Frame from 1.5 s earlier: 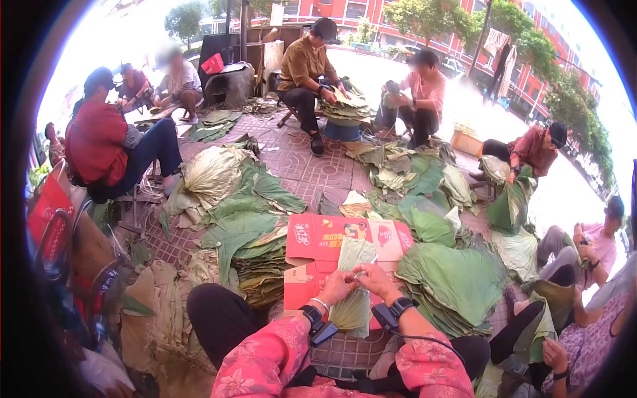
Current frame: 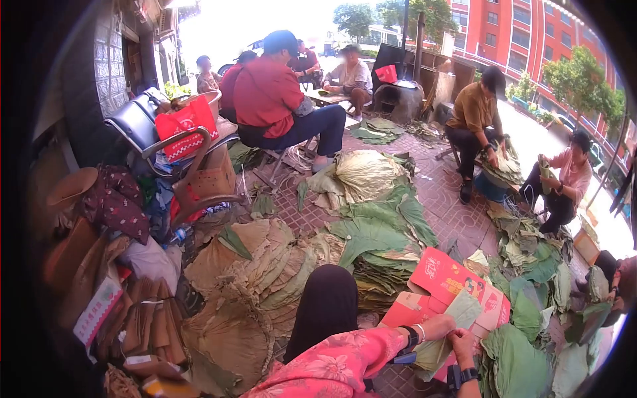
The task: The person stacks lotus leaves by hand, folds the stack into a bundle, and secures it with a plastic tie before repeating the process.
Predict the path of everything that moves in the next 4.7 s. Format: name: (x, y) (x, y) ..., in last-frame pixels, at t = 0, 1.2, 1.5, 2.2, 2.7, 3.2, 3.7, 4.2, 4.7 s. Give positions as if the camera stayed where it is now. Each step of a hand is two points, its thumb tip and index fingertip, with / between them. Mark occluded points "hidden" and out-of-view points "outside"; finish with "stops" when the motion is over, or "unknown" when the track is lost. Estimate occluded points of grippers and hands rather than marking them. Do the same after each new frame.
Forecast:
tied pale green leaf bundle: (448, 333) (442, 333) (443, 333) (449, 338) (458, 323) (457, 319) (456, 326) (504, 368) hidden
left hand: (450, 329)/(448, 329) (443, 330)/(439, 328) (438, 327)/(436, 326) (455, 311)/(459, 299) (464, 319)/(473, 304) (462, 316)/(470, 301) (449, 316)/(454, 299) (474, 323)/(478, 307) (443, 320)/(449, 307)
right hand: (449, 334)/(449, 334) (455, 336)/(456, 337) (456, 338)/(457, 338) (439, 348)/(458, 336) (435, 335)/(455, 323) (426, 336)/(448, 320) (441, 338)/(462, 337) (489, 373)/(491, 368) unknown

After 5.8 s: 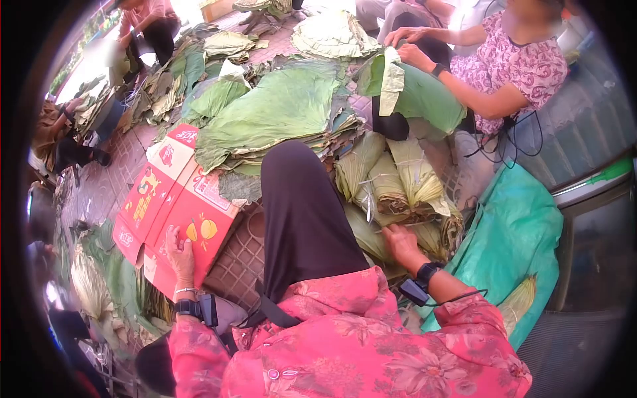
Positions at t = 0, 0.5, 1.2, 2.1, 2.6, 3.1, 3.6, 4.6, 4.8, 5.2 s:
light green lotus leaf: (274, 109) (274, 109) (274, 109) (222, 77) (147, 207) (110, 178) (131, 220) (150, 263) stops
dry gray-brown lotus leaf: hidden hidden hidden hidden hidden (122, 246) (87, 356) (124, 217) (127, 217) (132, 229)
left hand: (186, 241)/(178, 227) (188, 242)/(180, 228) (189, 244)/(181, 230) (181, 219)/(174, 211) (151, 240)/(167, 227) (140, 260)/(134, 252) (98, 349)/(96, 352) (162, 237)/(155, 233) (161, 236)/(158, 234) (164, 248)/(167, 252)
right hand: (389, 238)/(387, 235) (380, 226)/(382, 225) (327, 146)/(325, 130) (218, 74)/(221, 63) (172, 237)/(174, 233) (113, 140)/(119, 137) (178, 243)/(173, 240) (187, 166)/(186, 182) (189, 179)/(192, 182) (199, 192)/(204, 193)

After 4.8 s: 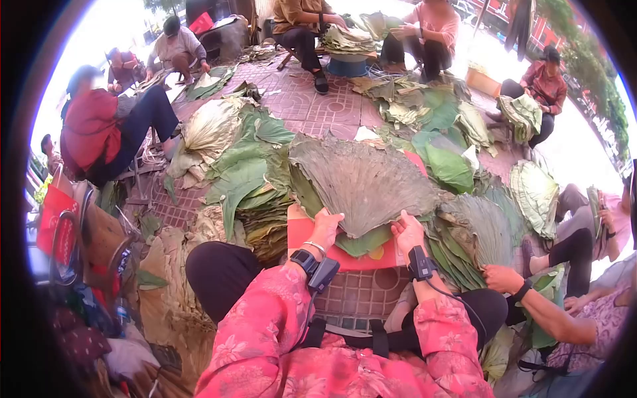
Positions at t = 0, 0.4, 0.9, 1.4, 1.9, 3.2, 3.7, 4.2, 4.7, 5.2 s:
dry gray-brown lotus leaf: (362, 183) (360, 198) (351, 203) (360, 193) (285, 188) (285, 188) (285, 188) (285, 188) hidden hidden
gray-green lotus leaf: (480, 227) (480, 227) (480, 227) (480, 227) (480, 227) (371, 202) (368, 206) (369, 206) (358, 206) (363, 208)
left hand: (343, 211)/(340, 205) (339, 222)/(335, 226) (341, 225)/(333, 239) (356, 228)/(350, 205) (356, 230)/(351, 206) (327, 202)/(326, 198) (317, 207)/(313, 199) (313, 211)/(310, 211) (286, 193)/(279, 193) (280, 173)/(270, 167)
right hand: (406, 209)/(403, 213) (401, 225)/(402, 229) (410, 221)/(418, 228) (364, 231)/(374, 211) (445, 255)/(453, 234) (359, 210)/(360, 198) (361, 221)/(364, 208) (348, 237)/(353, 216) stops

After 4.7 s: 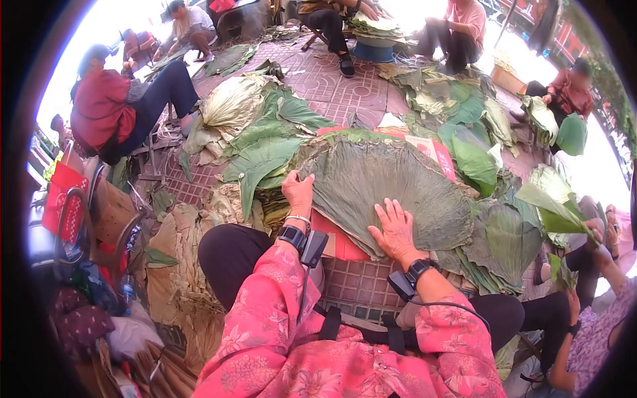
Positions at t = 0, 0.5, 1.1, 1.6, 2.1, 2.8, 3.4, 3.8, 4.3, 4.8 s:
deep green lotus leaf: (552, 209) (552, 209) (552, 209) (552, 209) (552, 209) (552, 209) (552, 209) (492, 224) (493, 220) (515, 195)
left hand: (311, 175)/(304, 176) (308, 154)/(297, 148) (360, 204)/(348, 177) (367, 208)/(360, 183) (361, 213)/(362, 195) (357, 208)/(360, 191) (362, 214)/(363, 196) (365, 215)/(362, 200) (365, 212)/(363, 200) (363, 207)/(362, 195)
right hand: (371, 228)/(378, 206) (371, 229)/(379, 206) (381, 230)/(390, 206) (484, 258)/(490, 255) (486, 253)/(490, 246) (511, 346)/(515, 343) (518, 309)/(520, 305) (487, 247)/(491, 248) (482, 252)/(493, 255) (518, 191)/(521, 193)

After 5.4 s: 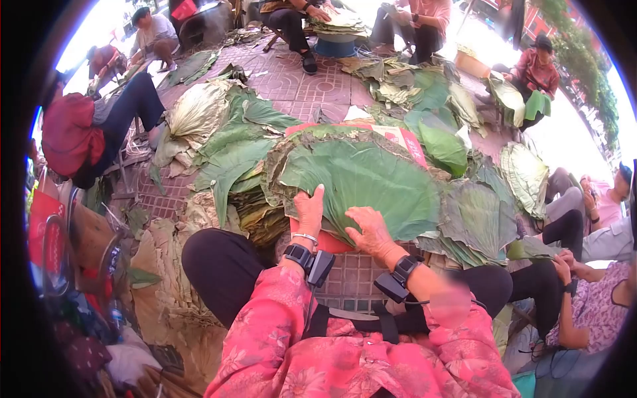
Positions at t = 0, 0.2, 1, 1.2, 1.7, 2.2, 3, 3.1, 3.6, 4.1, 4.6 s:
deep green lotus leaf: (360, 186) (357, 189) (356, 188) (354, 186) (347, 183) stops
left hand: (321, 186)/(316, 189) (312, 179)/(300, 190) (344, 180)/(333, 157) (355, 207)/(342, 182) (356, 238)/(359, 203) (351, 233)/(354, 223) (350, 253)/(355, 228) (351, 249)/(354, 226) (347, 244)/(354, 227) (350, 241)/(357, 226) (352, 242)/(358, 226)
right hand: (349, 230)/(350, 213) (377, 230)/(378, 214) (384, 218)/(389, 201) (381, 209)/(390, 189) (386, 215)/(393, 197) (383, 243)/(384, 215) (427, 220)/(430, 188) (476, 211)/(487, 181) (555, 264)/(573, 258) (475, 323)/(481, 312) (485, 302)/(493, 292)

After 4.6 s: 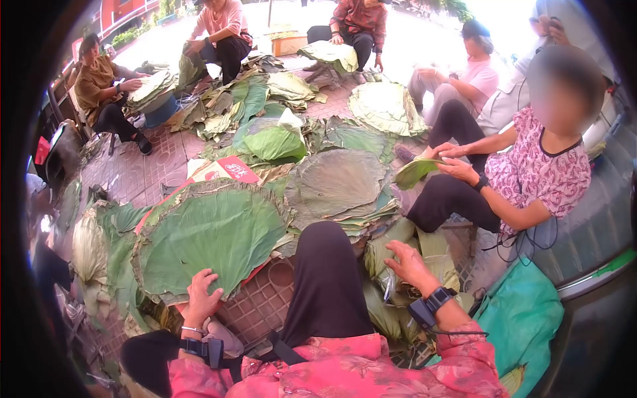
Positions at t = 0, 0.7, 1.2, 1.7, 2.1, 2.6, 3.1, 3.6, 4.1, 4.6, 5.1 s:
tied yellow-green leaf bundle: (437, 255) (437, 255) (432, 272) (456, 300) (156, 305) (135, 310) (141, 311) (137, 327) (157, 300) (150, 301) (167, 313)
left hand: (221, 293)/(215, 277) (220, 291)/(216, 275) (231, 285)/(227, 268) (274, 285)/(275, 257) (234, 299)/(235, 274) (203, 299)/(206, 284) (205, 299)/(206, 287) (202, 297)/(202, 286) (205, 295)/(201, 287) (217, 299)/(208, 288) (228, 307)/(214, 290)
right hand: (387, 261)/(389, 245) (426, 269)/(437, 255) (431, 279)/(444, 266) (470, 281)/(458, 256) (262, 324)/(257, 285) (226, 308)/(211, 308) (227, 320)/(215, 322) (219, 340)/(216, 342) (313, 251)/(316, 226) (213, 305)/(214, 303) (216, 330)/(228, 323)

